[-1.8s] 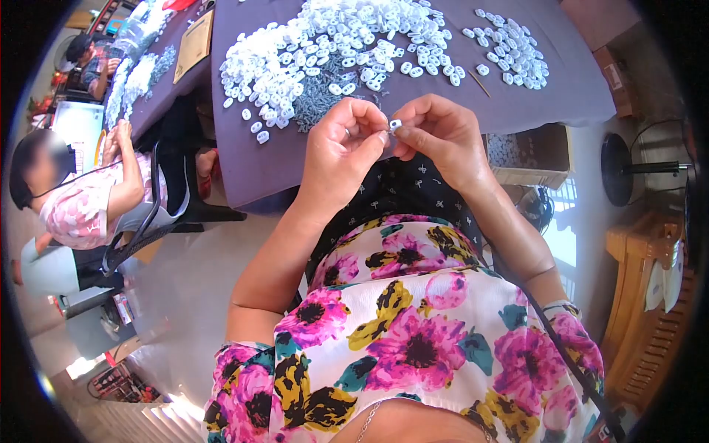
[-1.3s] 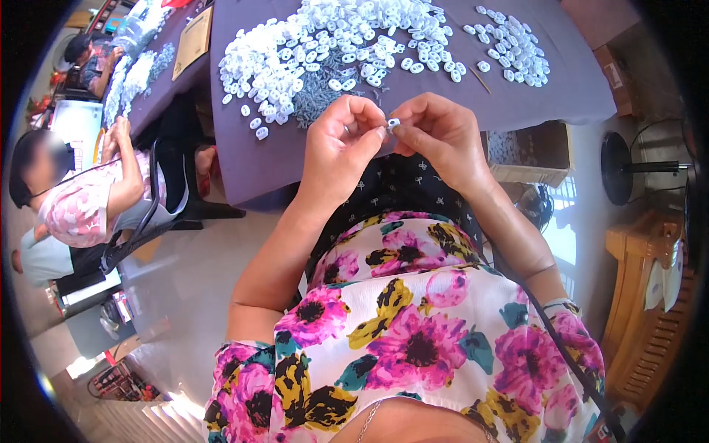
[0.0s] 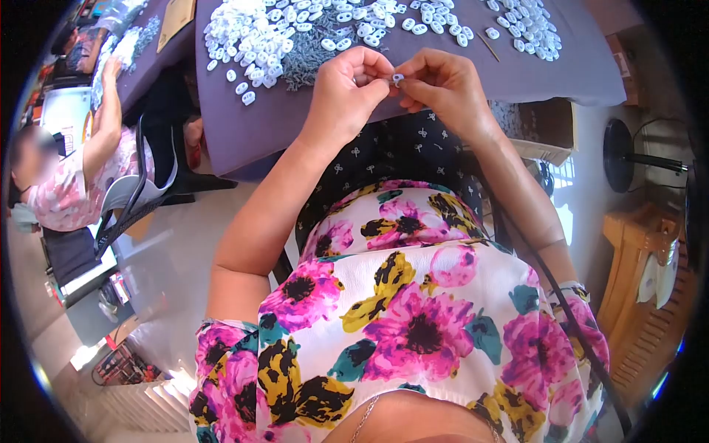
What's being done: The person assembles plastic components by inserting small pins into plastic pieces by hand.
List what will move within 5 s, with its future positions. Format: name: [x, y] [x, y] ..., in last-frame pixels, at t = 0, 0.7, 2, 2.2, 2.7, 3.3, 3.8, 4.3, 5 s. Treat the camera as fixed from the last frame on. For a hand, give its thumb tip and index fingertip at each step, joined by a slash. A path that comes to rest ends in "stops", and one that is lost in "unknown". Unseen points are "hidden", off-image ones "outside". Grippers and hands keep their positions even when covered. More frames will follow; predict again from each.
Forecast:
small white plastic insert: [398, 79] [411, 59] [416, 64] [415, 62] [416, 62] [420, 60] [419, 58] [384, 64] [379, 72]
small gray pin: [392, 82] [403, 64] [407, 66] [406, 64] [409, 61] [410, 61] [411, 61] [378, 72] hidden
white oval plastic housing: [328, 44] [328, 44] [328, 44] [328, 44] [328, 44] [337, 41] [346, 38] [361, 67] [366, 83]
left hand: [386, 79]/[390, 71] [331, 53]/[334, 38] [361, 177]/[364, 173] [245, 106]/[242, 102] [241, 98]/[237, 96] [347, 49]/[343, 38] [345, 42]/[343, 34] [350, 68]/[358, 58] [359, 84]/[364, 66]
right hand: [403, 81]/[399, 78] [419, 63]/[413, 51] [419, 63]/[407, 57] [417, 64]/[407, 59] [420, 57]/[410, 58] [420, 60]/[415, 63] [426, 59]/[411, 58] [392, 64]/[379, 56] [384, 72]/[377, 67]

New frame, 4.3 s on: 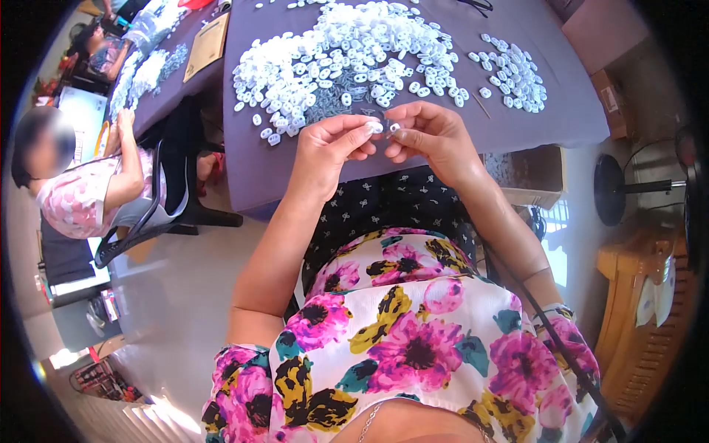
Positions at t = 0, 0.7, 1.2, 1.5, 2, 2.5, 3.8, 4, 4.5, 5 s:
small white plastic insert: [394, 127] [391, 134] [390, 133] [385, 137] [391, 141] [390, 143] [388, 147] [388, 147] [388, 150] [394, 157]
small gray pin: [389, 134] hidden hidden hidden [383, 146] [384, 149] [383, 151] hidden hidden hidden
white oval plastic housing: [374, 127] [378, 142] [377, 146] [372, 147] [371, 148] [373, 150] [374, 149] [376, 151] [380, 153] [387, 159]
left hand: [366, 129]/[372, 120] [374, 144]/[378, 128] [373, 148]/[380, 137] [368, 144]/[374, 138] [372, 155]/[375, 134] [373, 161]/[376, 135] [376, 158]/[377, 133] [376, 161]/[379, 135] [377, 164]/[381, 138] [386, 170]/[392, 143]
right hand: [401, 128]/[390, 120] [394, 134]/[389, 130] [393, 135]/[389, 129] [387, 138]/[381, 132] [394, 144]/[388, 137] [394, 147]/[388, 141] [393, 149]/[388, 144] [394, 149]/[388, 142] [393, 151]/[390, 148] [400, 160]/[396, 153]

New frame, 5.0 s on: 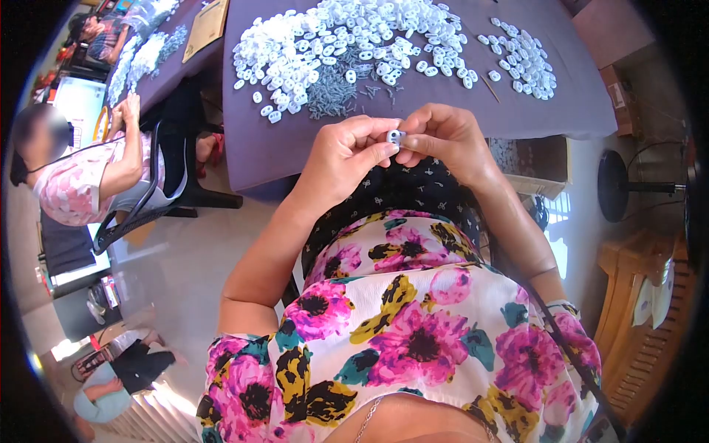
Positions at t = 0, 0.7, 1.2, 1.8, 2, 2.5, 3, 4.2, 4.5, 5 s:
white oval plastic housing: [393, 137] [402, 165] [448, 103] hidden hidden hidden hidden hidden hidden hidden
small white plastic insert: hidden hidden hidden hidden hidden [339, 81] [336, 91] [332, 101] [325, 100] [324, 100]
left hand: [392, 148]/[399, 121] [398, 160]/[407, 138] [395, 121]/[395, 92] [346, 83]/[349, 74] [336, 86]/[345, 75] [339, 84]/[341, 78] [333, 95]/[338, 86] [331, 108]/[334, 97] [325, 104]/[327, 93] [323, 102]/[323, 91]
right hand: [407, 139]/[403, 131] [395, 180]/[397, 167] [448, 109]/[446, 96] [370, 51]/[371, 42] [361, 56]/[357, 53] [406, 38]/[404, 32] [369, 41]/[364, 35] [348, 54]/[340, 39] [347, 78]/[335, 63] [354, 114]/[338, 99]

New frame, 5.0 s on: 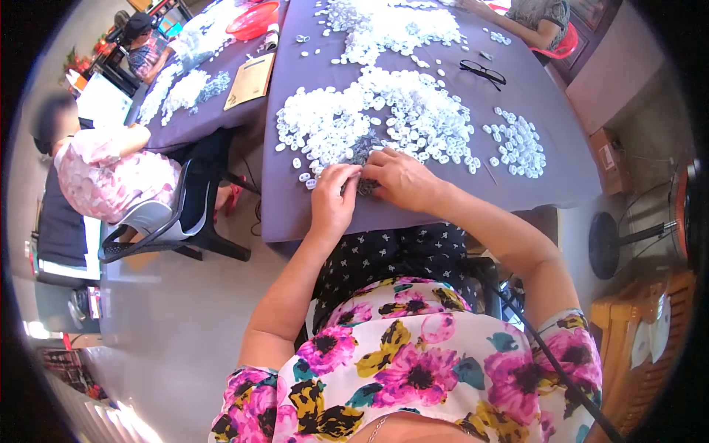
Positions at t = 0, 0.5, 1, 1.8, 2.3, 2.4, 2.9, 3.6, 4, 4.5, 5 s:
small white plastic insert: [357, 175] [357, 175] [354, 181] [375, 185] hidden hidden hidden hidden hidden [395, 166] [397, 199]
left hand: [355, 177]/[357, 168] [353, 182]/[356, 170] [352, 186]/[356, 173] [372, 191]/[375, 179] [372, 136]/[372, 130] [378, 135]/[378, 129] [397, 113]/[396, 107] [389, 109]/[387, 107] [388, 103]/[390, 103] [393, 170]/[398, 157] [393, 208]/[400, 190]
right hand: [379, 191]/[368, 177] [409, 183]/[404, 174] [394, 198]/[388, 188] [410, 186]/[411, 182] [424, 187]/[421, 184] [426, 185]/[423, 182] [426, 186]/[425, 184] [425, 188]/[423, 186] [425, 187]/[424, 186] [417, 169]/[413, 168] [411, 202]/[408, 196]

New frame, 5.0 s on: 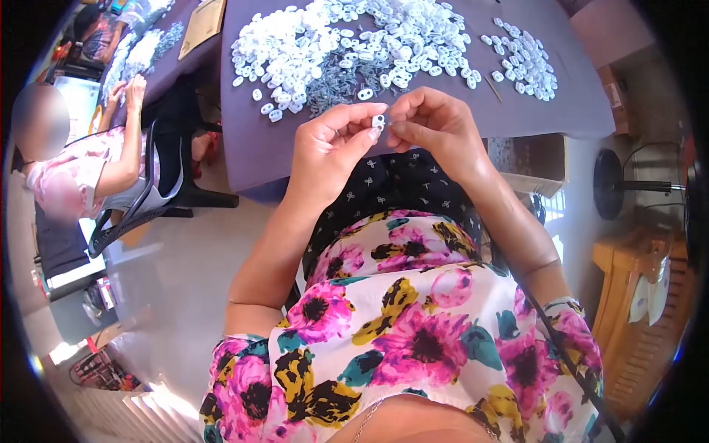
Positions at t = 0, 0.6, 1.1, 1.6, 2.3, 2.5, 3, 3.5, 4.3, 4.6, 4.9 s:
small white plastic insert: [379, 121] [395, 128] [390, 127] [391, 128] [384, 131] [390, 136] [393, 119] [397, 130] [397, 134] [404, 121] [405, 119]
small gray pin: [389, 124] [403, 131] [398, 129] [398, 130] hidden hidden hidden hidden hidden [397, 128] [398, 126]
left hand: [375, 133]/[382, 110] [391, 138]/[402, 116] [384, 138]/[394, 114] [384, 138]/[396, 115] [377, 139]/[386, 117] [383, 139]/[383, 104] [391, 135]/[390, 101] [388, 141]/[396, 111] [389, 142]/[396, 113] [367, 107]/[365, 82] [369, 97]/[370, 86]
right hand: [398, 124]/[394, 116] [410, 137]/[408, 121] [405, 135]/[404, 121] [404, 135]/[404, 125] [397, 135]/[396, 130] [405, 123]/[401, 118] [402, 122]/[398, 114] [402, 134]/[402, 127] [405, 142]/[401, 132] [407, 130]/[405, 122] [409, 124]/[407, 119]

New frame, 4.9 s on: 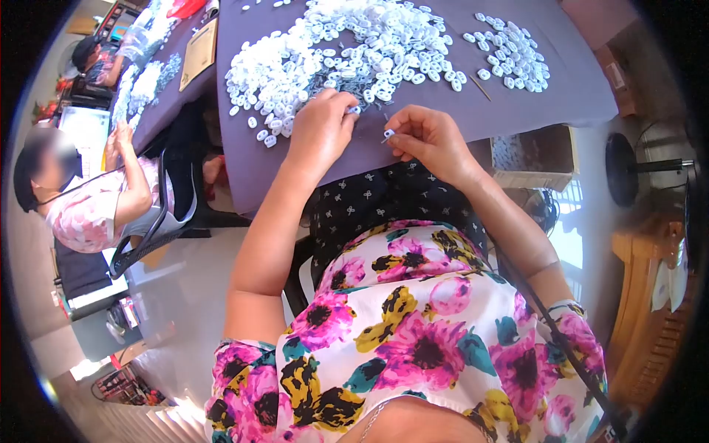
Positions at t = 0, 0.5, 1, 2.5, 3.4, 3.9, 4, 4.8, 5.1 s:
small white plastic insert: [389, 133] [392, 122] [398, 100] [387, 120] [386, 128] [384, 130] [384, 131] hidden hidden
small gray pin: [383, 141] [385, 129] [390, 106] [380, 128] [381, 133] hidden hidden hidden hidden
white oval plastic housing: [353, 110] [352, 119] [365, 123] [369, 127] [371, 133] [375, 135] [376, 135] [384, 149] [388, 162]
left hand: [354, 115]/[354, 104] [350, 120]/[350, 108] [362, 122]/[365, 116] [371, 136]/[367, 120] [374, 142]/[371, 121] [377, 144]/[376, 124] [376, 143]/[376, 123] [377, 152]/[378, 118] [380, 157]/[386, 131]
right hand: [393, 138]/[391, 132] [393, 128]/[391, 125] [402, 104]/[399, 98] [391, 125]/[386, 117] [391, 130]/[386, 128] [386, 133]/[383, 130] [386, 133]/[383, 130] [397, 157]/[382, 133] [387, 179]/[383, 158]

